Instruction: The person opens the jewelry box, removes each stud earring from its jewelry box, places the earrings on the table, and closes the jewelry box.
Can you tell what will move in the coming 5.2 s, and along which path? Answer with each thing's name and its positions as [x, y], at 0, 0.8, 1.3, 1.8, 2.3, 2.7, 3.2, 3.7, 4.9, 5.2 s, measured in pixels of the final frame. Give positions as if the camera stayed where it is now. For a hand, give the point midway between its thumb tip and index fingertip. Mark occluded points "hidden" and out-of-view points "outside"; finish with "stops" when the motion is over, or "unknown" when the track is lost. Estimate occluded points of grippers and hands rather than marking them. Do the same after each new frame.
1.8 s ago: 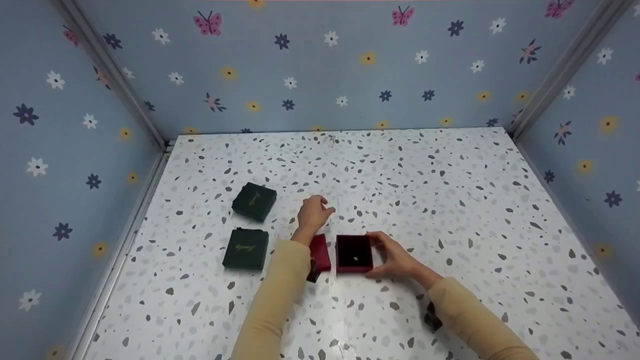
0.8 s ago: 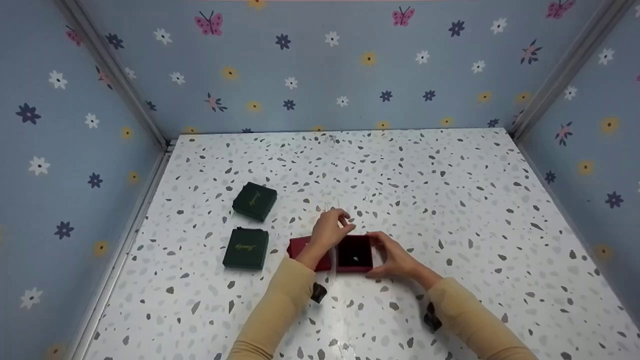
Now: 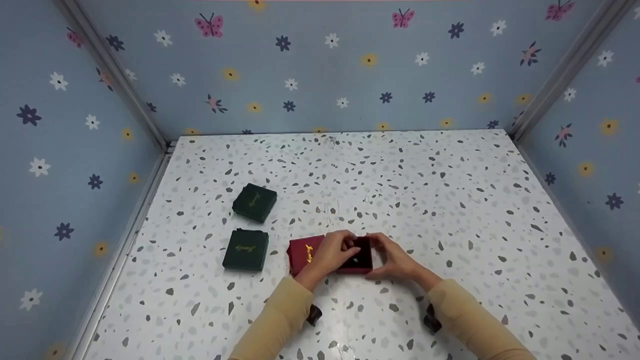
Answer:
small stud earring: [355, 259] [355, 260] [355, 262] [356, 261] hidden hidden hidden hidden [347, 236] [341, 232]
left hand: [350, 239] [349, 252] [349, 253] [350, 254] [350, 255] [351, 254] [351, 252] [350, 249] [341, 230] [334, 225]

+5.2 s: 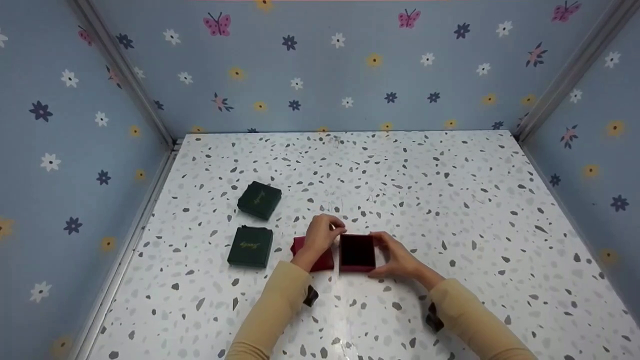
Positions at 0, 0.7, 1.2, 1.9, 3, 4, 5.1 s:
small stud earring: [345, 230] [328, 222] [324, 220] [323, 219] hidden hidden hidden
left hand: [338, 223] [321, 215] [316, 214] [315, 213] [317, 211] [319, 214] [319, 237]

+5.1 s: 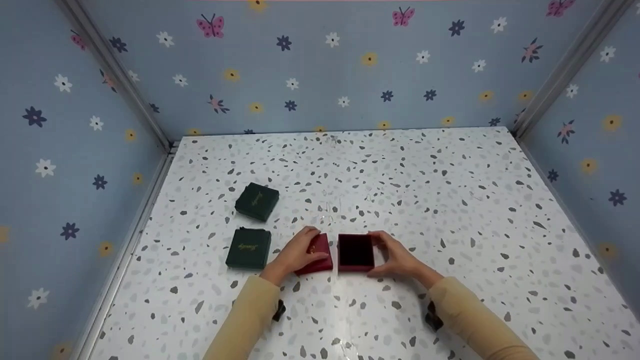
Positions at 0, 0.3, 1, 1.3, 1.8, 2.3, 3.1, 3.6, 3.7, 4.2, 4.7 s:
red jewelry box base: [356, 253] [355, 253] [355, 253] [355, 253] [356, 253] [355, 253] [360, 253] [367, 254] [367, 254] [367, 266] [368, 269]
red box lid with gold lettering: [317, 253] [317, 252] [317, 252] [318, 252] [321, 249] [324, 249] [340, 249] [349, 249] [351, 249] [359, 250] [363, 251]
left hand: [318, 237] [318, 241] [317, 246] [318, 246] [321, 243] [323, 243] [338, 242] [348, 242] [350, 242] [357, 243] [361, 243]

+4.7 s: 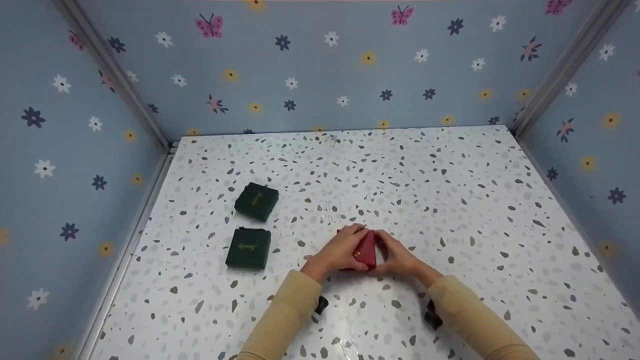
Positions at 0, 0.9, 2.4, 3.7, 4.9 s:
red jewelry box base: [368, 268] [368, 268] [355, 268] stops
red box lid with gold lettering: [363, 250] [363, 250] [358, 249] [349, 251] [350, 250]
left hand: [361, 242] [360, 243] [358, 242] [293, 232] [254, 232]
right hand: [359, 248] [359, 247] [359, 243] [343, 248] [345, 250]

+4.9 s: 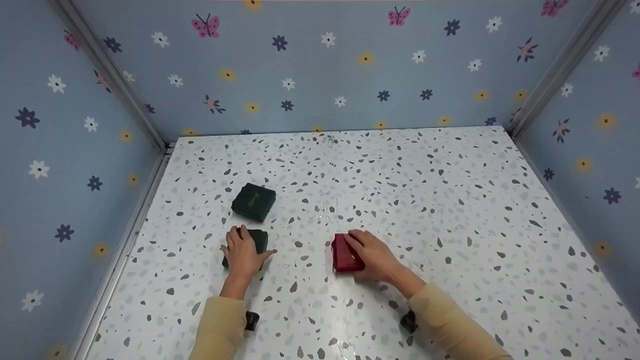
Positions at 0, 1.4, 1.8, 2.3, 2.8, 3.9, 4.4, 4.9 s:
red jewelry box base: [348, 269] [378, 265] [388, 263] [395, 257] [402, 245] [418, 221] [427, 213] [443, 211]
red box lid with gold lettering: [347, 251] [378, 247] [389, 245] [396, 239] [403, 229] [421, 208] [430, 201] [446, 200]
dark green jewelry box: [253, 243] [254, 242] [257, 242] [275, 243] [292, 247] [326, 253] [338, 256] [347, 261]
left hand: [251, 233] [248, 235] [252, 234] [266, 236] [284, 241] [319, 247] [332, 250] [340, 254]
right hand: [343, 250] [373, 246] [383, 244] [391, 237] [398, 228] [418, 207] [428, 200] [443, 199]

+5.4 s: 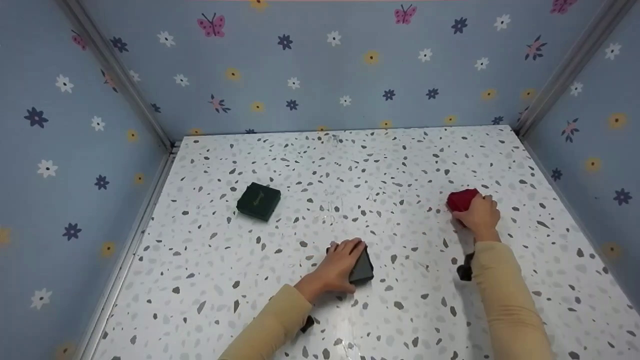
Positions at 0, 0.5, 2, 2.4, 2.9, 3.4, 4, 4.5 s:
red jewelry box base: [458, 209] [458, 209] [488, 219] [477, 221] stops
red box lid with gold lettering: [462, 199] [462, 199] [478, 205] [472, 206] stops
right hand: [458, 203] [460, 202] [442, 196] [425, 205] [408, 220] [392, 234] [376, 250] [366, 258]

